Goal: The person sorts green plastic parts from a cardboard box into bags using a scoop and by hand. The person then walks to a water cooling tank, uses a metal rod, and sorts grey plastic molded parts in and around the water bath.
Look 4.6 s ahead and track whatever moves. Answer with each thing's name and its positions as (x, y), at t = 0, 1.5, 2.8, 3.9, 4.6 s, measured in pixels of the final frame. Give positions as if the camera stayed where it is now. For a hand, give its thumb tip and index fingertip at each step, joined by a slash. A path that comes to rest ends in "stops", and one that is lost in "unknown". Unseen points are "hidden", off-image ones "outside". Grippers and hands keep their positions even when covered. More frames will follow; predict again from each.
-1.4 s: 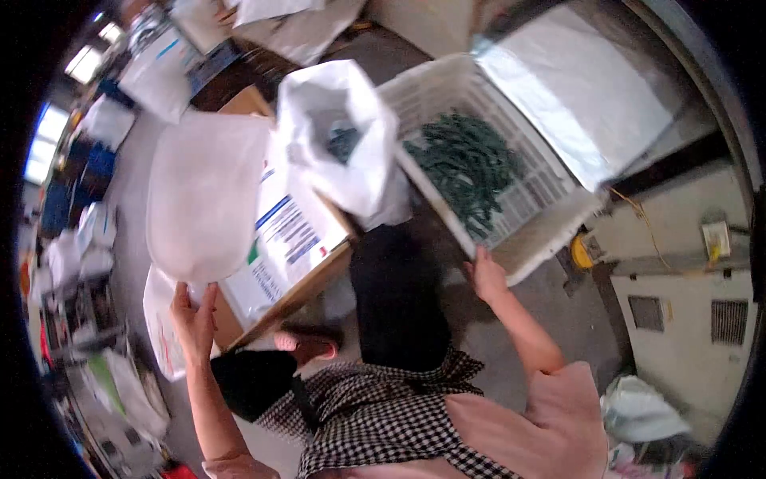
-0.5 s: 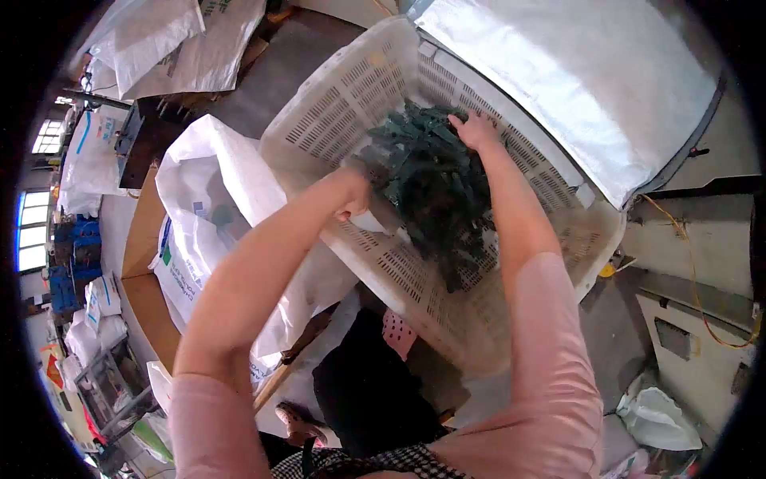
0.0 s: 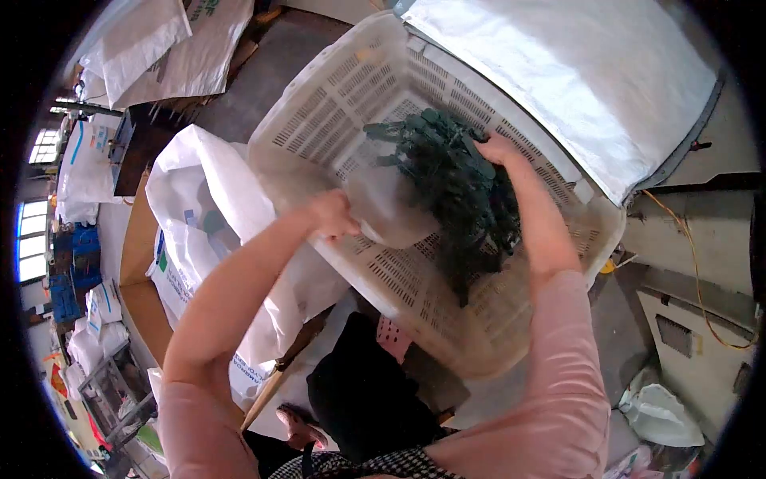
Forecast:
translucent white plastic scoop: (390, 207) (405, 241) (94, 370) (380, 167) (401, 213)
large bunch of green plastic parts: (452, 180) (463, 165) (223, 361) stops
small bunch of green plastic parts: hidden hidden (409, 348) (467, 242) (453, 238)
left hand: (353, 238)/(340, 234) (364, 291)/(357, 282) (117, 436)/(96, 417) (329, 184)/(334, 172) (352, 226)/(354, 213)
right hand: (464, 143)/(484, 141) (463, 216)/(491, 167) (341, 232)/(381, 169) (488, 220)/(501, 223) (422, 148)/(421, 139)

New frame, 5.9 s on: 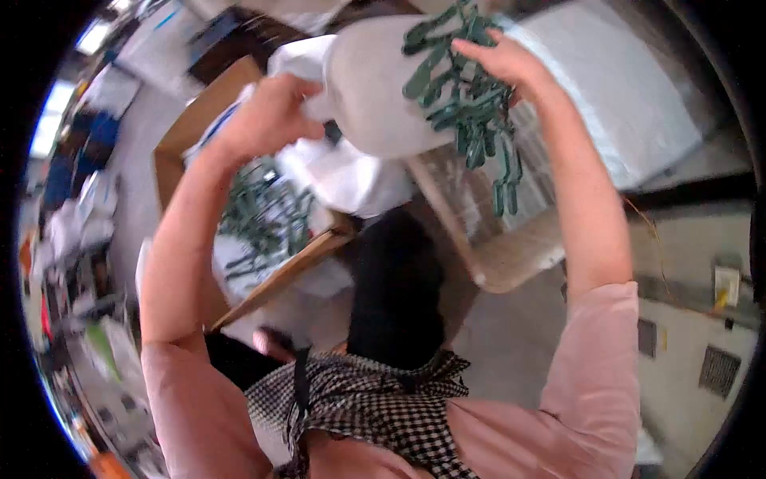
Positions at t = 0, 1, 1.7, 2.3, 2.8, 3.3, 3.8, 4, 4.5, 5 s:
translucent white plastic scoop: (389, 86) (134, 244) (132, 273) (133, 277) (133, 272) (133, 338) hidden hidden hidden hidden
large bunch of green plastic parts: (263, 216) (222, 196) (228, 210) (243, 211) (254, 204) (260, 198) stops
small bunch of green plastic parts: (467, 96) (196, 209) hidden hidden hidden hidden hidden hidden hidden hidden
left hand: (315, 132)/(316, 104) (152, 293)/(141, 289) (153, 311)/(149, 312) (155, 314)/(151, 314) (155, 307)/(150, 310) (144, 363)/(140, 361) (172, 339)/(166, 333) (192, 337)/(187, 330) (177, 341)/(165, 332) (187, 329)/(182, 321)
right hand: (449, 45)/(475, 39) (223, 243)/(216, 214) (244, 230)/(242, 221) (239, 180)/(242, 164) (250, 210)/(240, 184) (277, 246)/(272, 223) (171, 288)/(158, 284) (169, 286)/(167, 288) (185, 295)/(170, 286) (485, 204)/(499, 192)

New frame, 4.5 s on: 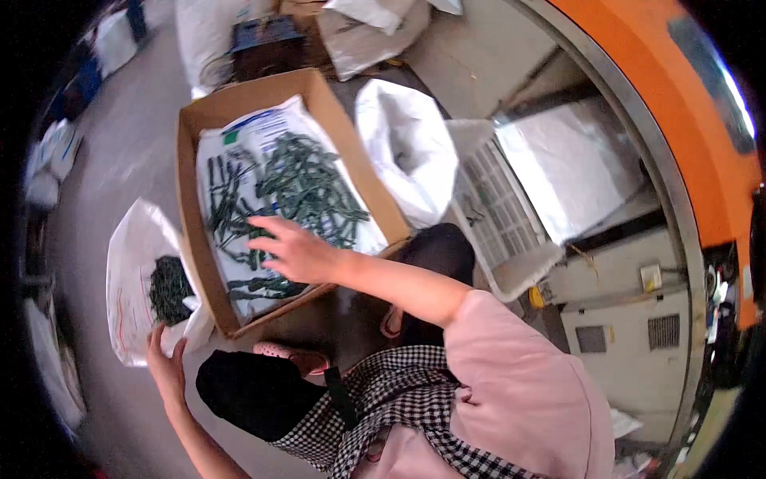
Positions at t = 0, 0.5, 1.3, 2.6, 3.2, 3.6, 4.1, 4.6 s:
single green plastic sprig: hidden (467, 214) (513, 156) hidden hidden hidden hidden hidden
left hand: (179, 343)/(160, 326) (245, 315)/(233, 305) (254, 315)/(242, 309) (250, 363)/(241, 350) outside outside unknown
right hand: (269, 264)/(252, 246) (492, 243)/(498, 237) (498, 173)/(501, 166) (328, 306)/(303, 286) (274, 261)/(294, 250) (97, 451)/(101, 431) unknown

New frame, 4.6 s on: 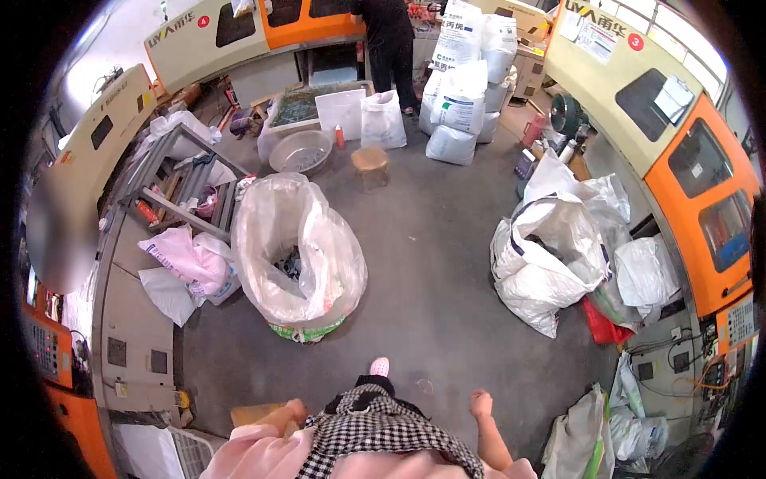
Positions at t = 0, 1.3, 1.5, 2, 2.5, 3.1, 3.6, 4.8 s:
left hand: (310, 415)/(303, 415) (329, 178)/(328, 182) (324, 163)/(325, 167) (325, 153)/(323, 159) (266, 133)/(267, 133) (274, 145)/(274, 146) (308, 114)/(309, 116) (316, 108)/(316, 110)
right hand: (469, 394)/(472, 395) (425, 171)/(427, 175) (417, 154)/(420, 159) (385, 115)/(388, 119) (338, 116)/(339, 118) (334, 92)/(335, 92) (357, 92)/(360, 92) (369, 107)/(370, 108)

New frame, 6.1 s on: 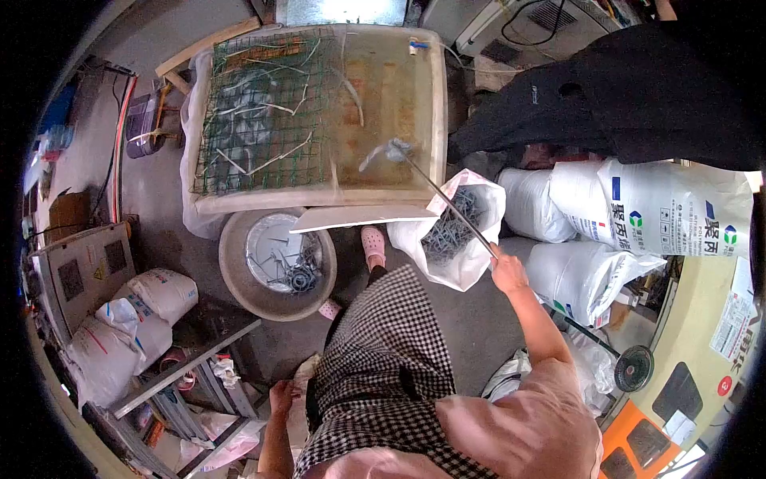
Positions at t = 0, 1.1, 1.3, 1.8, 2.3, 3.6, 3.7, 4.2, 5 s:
long metal rod: (446, 200) (424, 203) (404, 181) (360, 139) (383, 139) (372, 158) (368, 156) (374, 161) (362, 159)
curved grey molded plastic part: (388, 151) (357, 158) (348, 148) (320, 123) hidden hidden hidden hidden hidden
left hand: (291, 382)/(294, 383) (297, 377)/(300, 377) (297, 375)/(301, 375) (302, 369)/(305, 369) (303, 357)/(306, 358) (314, 359)/(318, 361) (313, 361)/(316, 363) (319, 365)/(322, 367) (311, 355)/(314, 356)
right hand: (495, 259)/(494, 243) (468, 242)/(465, 231) (447, 212)/(444, 204) (397, 160)/(395, 153) (450, 181)/(444, 170) (428, 179)/(423, 171) (423, 175)/(418, 167) (441, 174)/(435, 169) (405, 172)/(400, 163)

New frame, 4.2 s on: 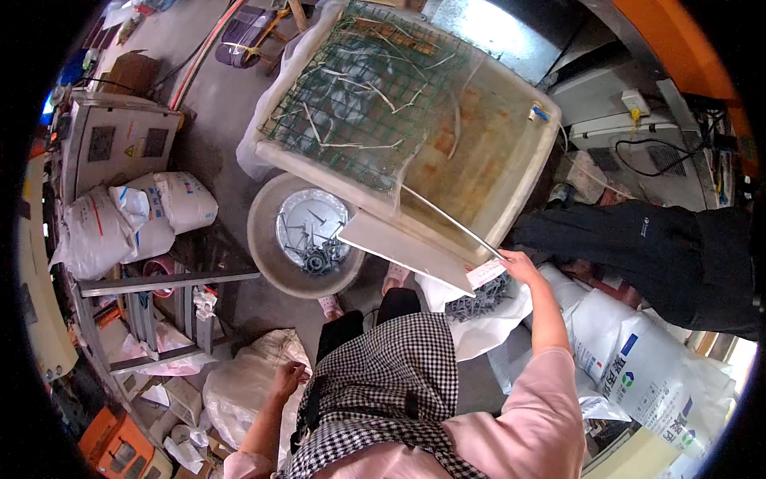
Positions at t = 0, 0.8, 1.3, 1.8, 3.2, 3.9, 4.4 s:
long metal rod: (451, 220) (441, 208) (490, 251) (445, 192) (412, 227) stops
left hand: (302, 366)/(304, 367) (301, 356)/(303, 357) (299, 352)/(301, 352) (301, 347)/(302, 348) (227, 377)/(224, 378) (201, 378)/(207, 387) (208, 376)/(211, 380)
right hand: (501, 262)/(498, 253) (471, 241)/(470, 229) (525, 327)/(528, 312) (481, 275)/(483, 260) (342, 367)/(347, 360) (340, 374)/(345, 371) (353, 363)/(360, 359)

